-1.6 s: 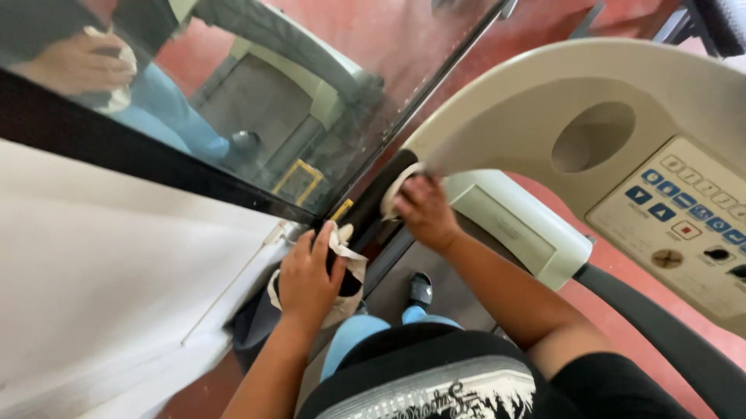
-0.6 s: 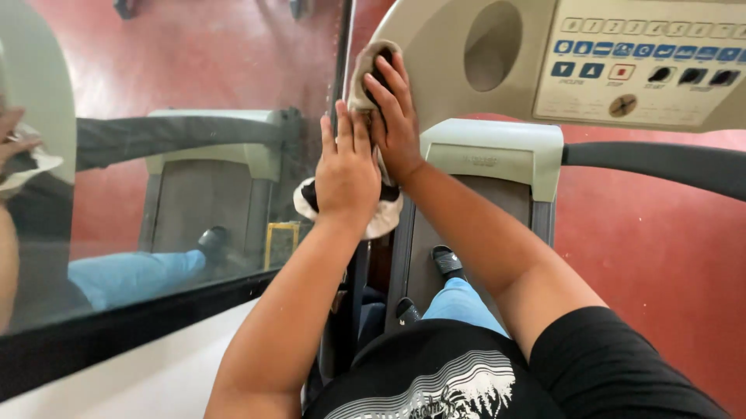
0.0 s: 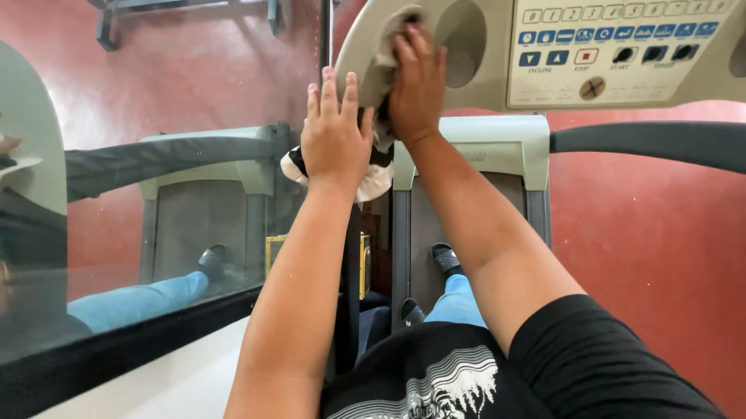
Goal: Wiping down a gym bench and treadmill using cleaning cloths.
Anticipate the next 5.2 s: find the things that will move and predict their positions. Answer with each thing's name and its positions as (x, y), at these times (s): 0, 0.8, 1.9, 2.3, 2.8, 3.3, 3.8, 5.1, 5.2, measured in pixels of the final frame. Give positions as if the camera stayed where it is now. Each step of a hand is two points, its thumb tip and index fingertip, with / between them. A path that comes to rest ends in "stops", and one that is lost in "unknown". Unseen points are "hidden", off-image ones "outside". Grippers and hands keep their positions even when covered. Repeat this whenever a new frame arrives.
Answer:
white-edged black cleaning cloth: (338, 165) (319, 265) (356, 75) outside outside outside outside outside outside
beige-edged dark cleaning cloth: (394, 64) (411, 233) outside outside outside outside outside outside outside
left hand: (368, 111)/(351, 75) (310, 262)/(292, 225) (380, 45)/(369, 15) outside (551, 15)/outside (572, 10)/outside outside outside outside
right hand: (398, 65)/(396, 36) (410, 227)/(396, 206) outside outside outside outside outside outside outside

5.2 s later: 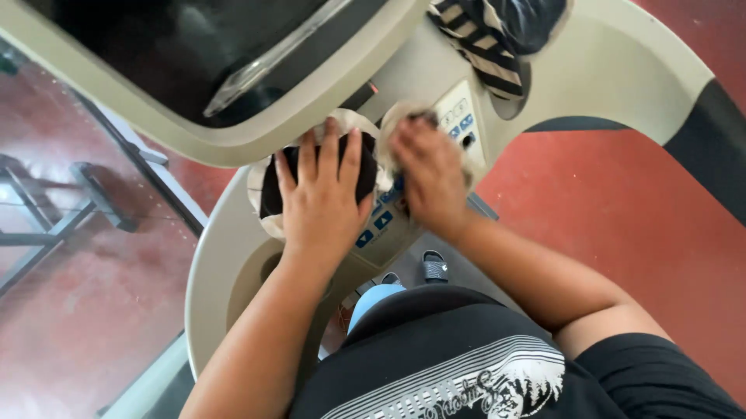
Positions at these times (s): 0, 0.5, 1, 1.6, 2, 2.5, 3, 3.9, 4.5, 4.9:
white-edged black cleaning cloth: (319, 175) (317, 179) (315, 184) (223, 215) (184, 129) outside outside (87, 40) (76, 49) (71, 46)
beige-edged dark cleaning cloth: (420, 142) (389, 136) (397, 146) (407, 47) (282, 1) outside outside (235, 8) (235, 8) (238, 2)
left hand: (366, 194)/(356, 128) (368, 196)/(348, 128) (362, 190)/(349, 139) (275, 223)/(237, 169) (241, 112)/(188, 41) outside outside (162, 22)/outside (159, 21)/outside (159, 20)/outside
right hand: (404, 164)/(389, 137) (380, 150)/(369, 127) (371, 167)/(359, 141) (386, 109)/(379, 45) (214, 52)/(131, 5) outside outside (226, 42)/outside (228, 31)/outside (224, 33)/outside

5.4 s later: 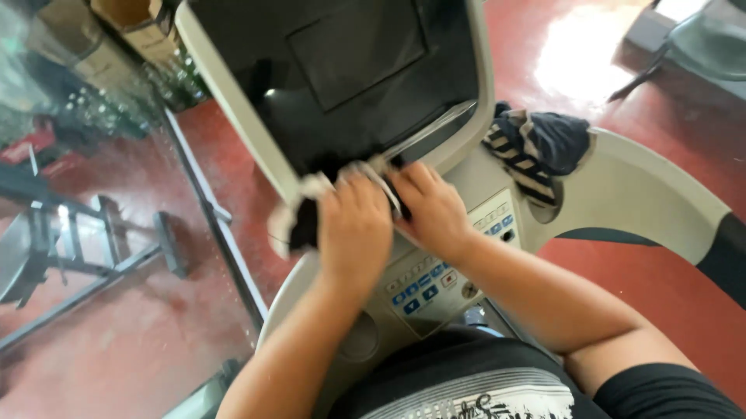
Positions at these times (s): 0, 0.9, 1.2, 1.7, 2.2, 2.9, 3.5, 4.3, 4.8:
white-edged black cleaning cloth: (329, 212) (321, 181) (307, 166) (308, 176) (307, 179) (261, 110) (311, 120) (255, 49) (354, 126)
beige-edged dark cleaning cloth: (399, 192) (474, 118) (445, 98) (402, 148) (447, 120) (388, 62) (426, 71) outside (439, 113)
left hand: (372, 191)/(366, 175) (356, 177)/(355, 150) (364, 169)/(350, 129) (372, 176)/(356, 150) (375, 175)/(352, 160) (329, 104)/(331, 79) (356, 130)/(366, 86) (319, 41)/outside (391, 156)/(410, 91)
right hand: (385, 210)/(388, 172) (476, 129)/(478, 83) (431, 121)/(439, 79) (386, 179)/(374, 143) (453, 132)/(434, 114) (364, 83)/(335, 61) (432, 77)/(409, 55) outside (446, 142)/(446, 97)

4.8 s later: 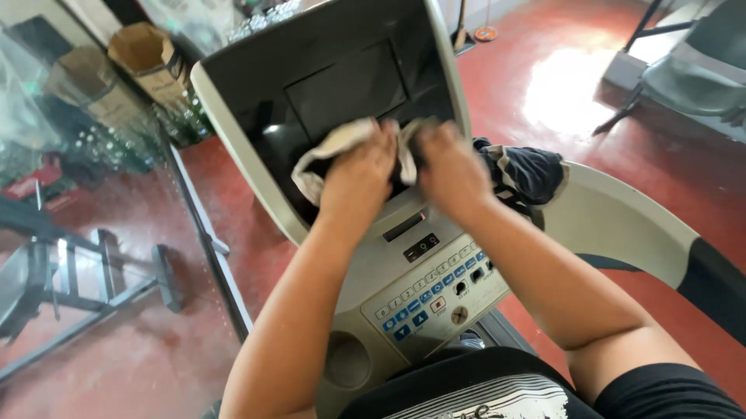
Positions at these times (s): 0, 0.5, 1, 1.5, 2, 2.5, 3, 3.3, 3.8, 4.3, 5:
white-edged black cleaning cloth: (344, 161) (337, 182) (351, 216) (339, 236) (546, 226) (627, 209) (622, 202) (627, 201) (627, 200) (622, 197) (512, 263)
beige-edged dark cleaning cloth: (422, 149) (452, 149) (420, 201) (426, 252) (657, 291) outside (700, 254) outside (730, 293) (707, 287) (578, 244)
left hand: (379, 187)/(393, 130) (367, 211)/(380, 168) (378, 227)/(398, 201) (379, 238)/(379, 220) (574, 251)/(595, 221) (669, 229)/(653, 193) (685, 210)/(646, 208) (670, 211)/(656, 204) (668, 212)/(657, 204) (646, 216)/(665, 195) (528, 276)/(535, 258)
right hand: (429, 175)/(428, 134) (445, 174)/(459, 129) (430, 224)/(422, 179) (415, 259)/(399, 216) (655, 287)/(664, 267) (729, 312)/outside (659, 248)/(695, 233) (726, 282)/outside (679, 275)/(726, 268) (662, 292)/(672, 265) (560, 261)/(554, 232)

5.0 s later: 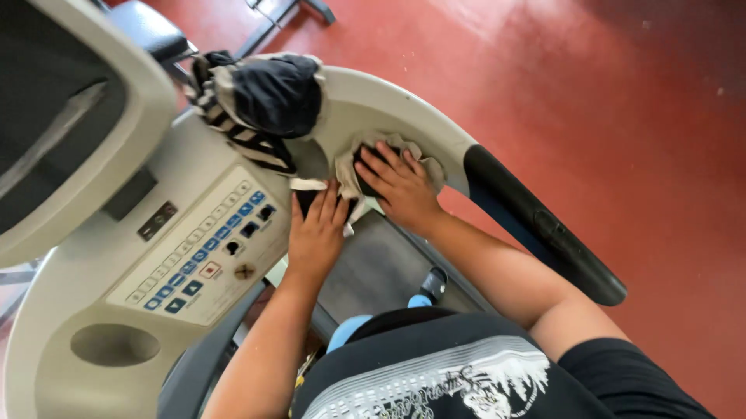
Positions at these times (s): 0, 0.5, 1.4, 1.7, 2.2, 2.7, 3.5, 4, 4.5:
white-edged black cleaning cloth: (321, 205) (216, 313) outside outside outside outside outside outside outside
beige-edged dark cleaning cloth: (388, 170) (294, 278) (68, 404) (87, 411) outside outside outside outside outside
left hand: (341, 214)/(346, 193) (256, 317)/(231, 288) outside outside outside outside outside outside outside
right hand: (377, 190)/(354, 165) (286, 275)/(280, 250) (88, 410)/(31, 412) outside outside outside outside outside outside

